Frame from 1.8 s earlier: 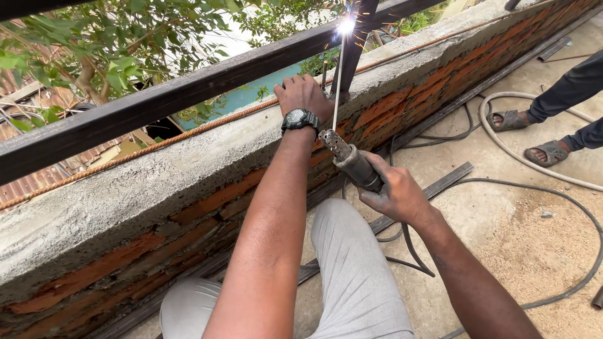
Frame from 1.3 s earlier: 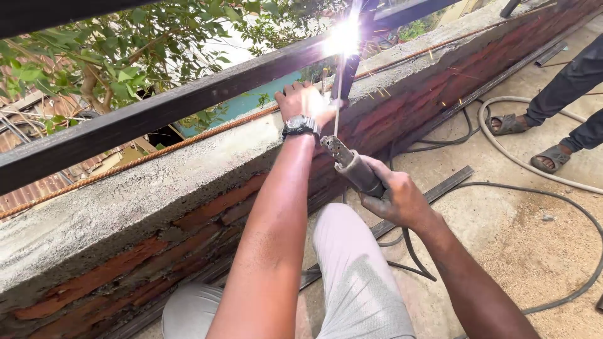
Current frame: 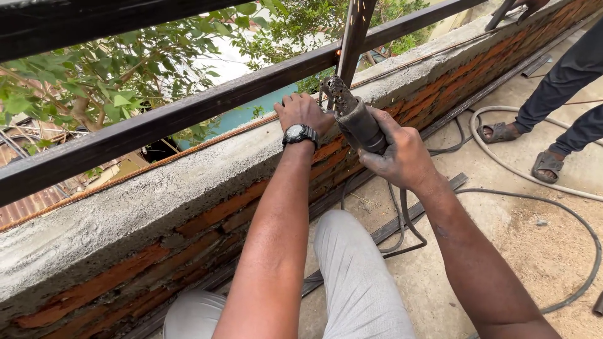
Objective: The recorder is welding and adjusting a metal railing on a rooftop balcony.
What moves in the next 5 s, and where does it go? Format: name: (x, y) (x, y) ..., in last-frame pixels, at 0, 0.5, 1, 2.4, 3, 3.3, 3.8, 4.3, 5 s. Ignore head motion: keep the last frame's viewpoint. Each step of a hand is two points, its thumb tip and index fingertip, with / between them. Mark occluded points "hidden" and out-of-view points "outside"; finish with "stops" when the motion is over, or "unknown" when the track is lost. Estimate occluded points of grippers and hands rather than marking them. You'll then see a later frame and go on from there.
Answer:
welding electrode holder with rod: (357, 122) (353, 125) (365, 124) (455, 173) (434, 293) (416, 290) (421, 281) (408, 286) (387, 296)
long rusty rebar rod: (231, 134) (231, 134) (231, 134) (231, 134) (231, 134) (231, 134) (231, 134) (231, 134) (150, 153)
left hand: (333, 115)/(305, 109) (333, 113)/(306, 106) (328, 110)/(306, 105) (338, 117)/(294, 109) (329, 116)/(296, 108) (329, 116)/(288, 107) (312, 121)/(276, 118) (254, 110)/(250, 111) (132, 146)/(134, 159)
right hand: (362, 154)/(366, 109) (361, 152)/(364, 106) (362, 151)/(366, 104) (396, 194)/(413, 165) (418, 294)/(430, 292) (391, 294)/(421, 298) (393, 279)/(421, 266) unknown

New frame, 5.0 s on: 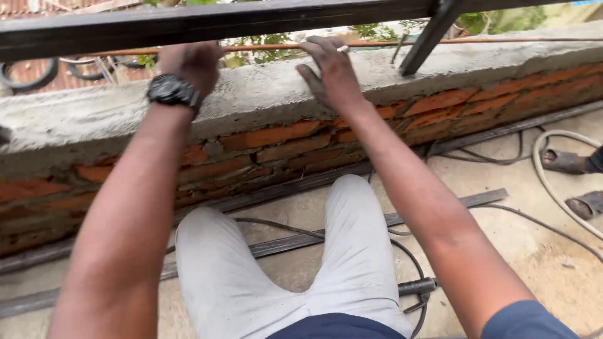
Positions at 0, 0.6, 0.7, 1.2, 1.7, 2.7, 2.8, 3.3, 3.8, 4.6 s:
long rusty rebar rod: (264, 47) (252, 63) (255, 56) (250, 33) (255, 38) (255, 57) (257, 55) (259, 56) (258, 55) (266, 70)
left hand: (220, 40)/(216, 55) (212, 76)/(191, 68) (207, 70)/(188, 65) (184, 44)/(160, 28) (180, 36)/(175, 50) (158, 68)/(146, 83) (160, 66)/(152, 84) (170, 65)/(153, 79) (181, 67)/(161, 82) (193, 84)/(173, 91)
right hand: (298, 69)/(304, 45) (285, 64)/(304, 61) (286, 59)/(305, 55) (281, 33)/(292, 26) (280, 38)/(293, 29) (297, 55)/(309, 52) (297, 53)/(309, 50) (296, 58)/(317, 43) (300, 53)/(315, 43) (290, 61)/(310, 59)

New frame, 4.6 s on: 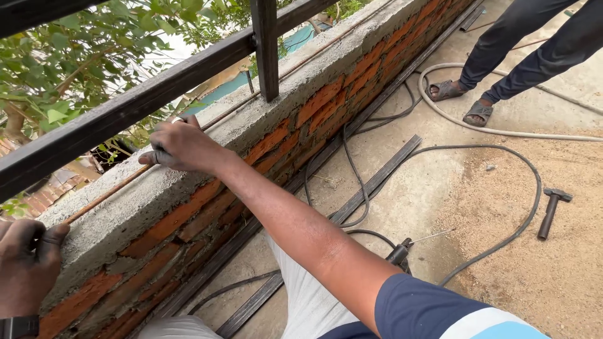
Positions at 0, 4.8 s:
long rusty rebar rod: (121, 186) (19, 209)
left hand: (64, 232)/(44, 250) outside
right hand: (142, 165)/(163, 151) (96, 154)/(131, 146)

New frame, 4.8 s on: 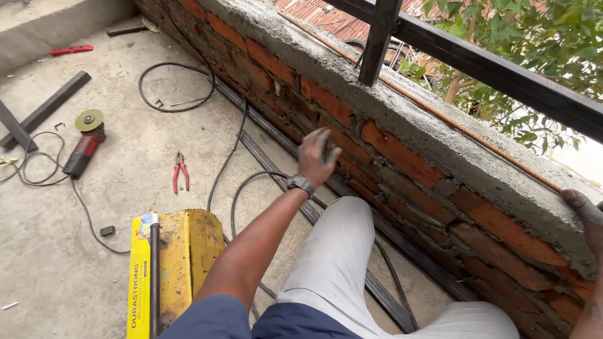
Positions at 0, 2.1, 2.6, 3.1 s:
long rusty rebar rod: (490, 147) (515, 191) (507, 185) (497, 161)
right hand: (564, 199)/(579, 228) (539, 209)/(569, 217) (526, 207)/(557, 218) (525, 200)/(551, 217)

